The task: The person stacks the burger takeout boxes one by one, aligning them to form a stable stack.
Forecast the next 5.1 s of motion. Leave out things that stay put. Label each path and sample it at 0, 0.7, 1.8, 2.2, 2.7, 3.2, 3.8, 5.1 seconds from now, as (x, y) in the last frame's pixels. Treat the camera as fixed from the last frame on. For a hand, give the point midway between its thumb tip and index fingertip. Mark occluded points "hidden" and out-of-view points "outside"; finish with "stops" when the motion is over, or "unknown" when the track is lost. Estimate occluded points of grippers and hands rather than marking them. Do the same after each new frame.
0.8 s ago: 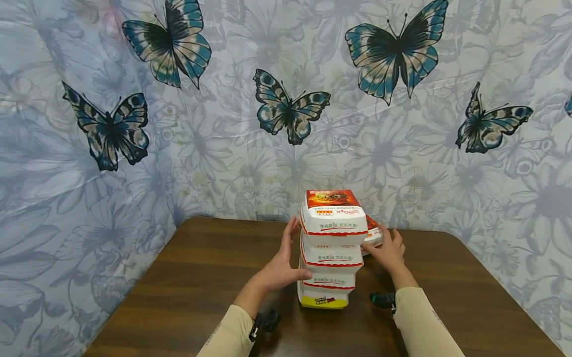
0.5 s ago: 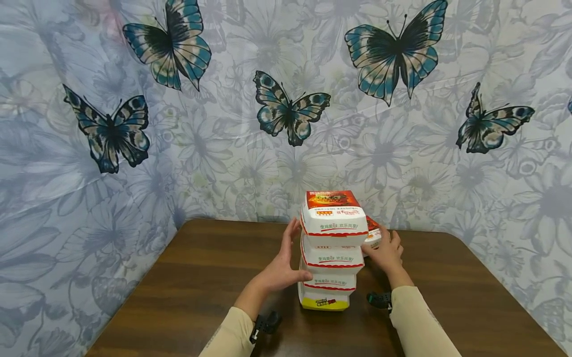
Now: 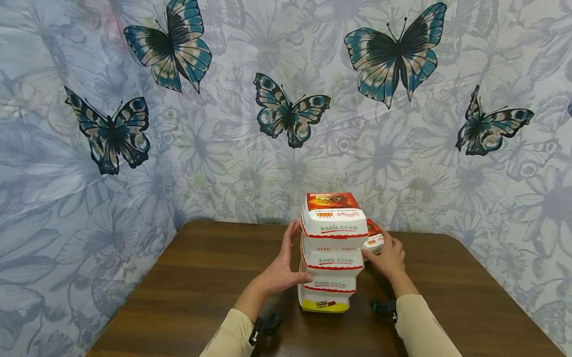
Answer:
red and white burger box: (373, 240) (379, 254) (383, 275) (389, 276) (391, 274) (390, 272) (391, 269) (405, 201)
right hand: (374, 240) (386, 256) (392, 284) (394, 293) (396, 285) (396, 281) (401, 278) (423, 206)

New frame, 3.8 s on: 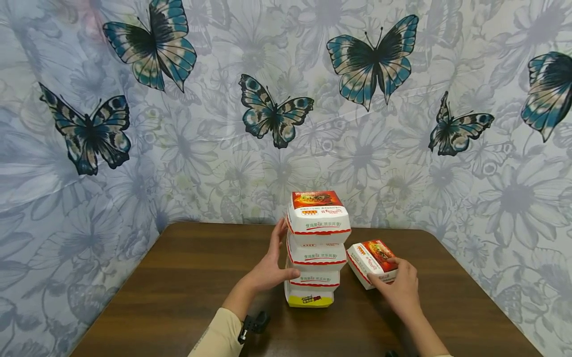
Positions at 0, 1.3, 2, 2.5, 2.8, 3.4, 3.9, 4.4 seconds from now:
red and white burger box: (372, 263) (384, 198) (366, 174) (337, 180) (325, 183) stops
right hand: (381, 271) (400, 202) (389, 175) (359, 174) (349, 175) (347, 177) (345, 178) (342, 179)

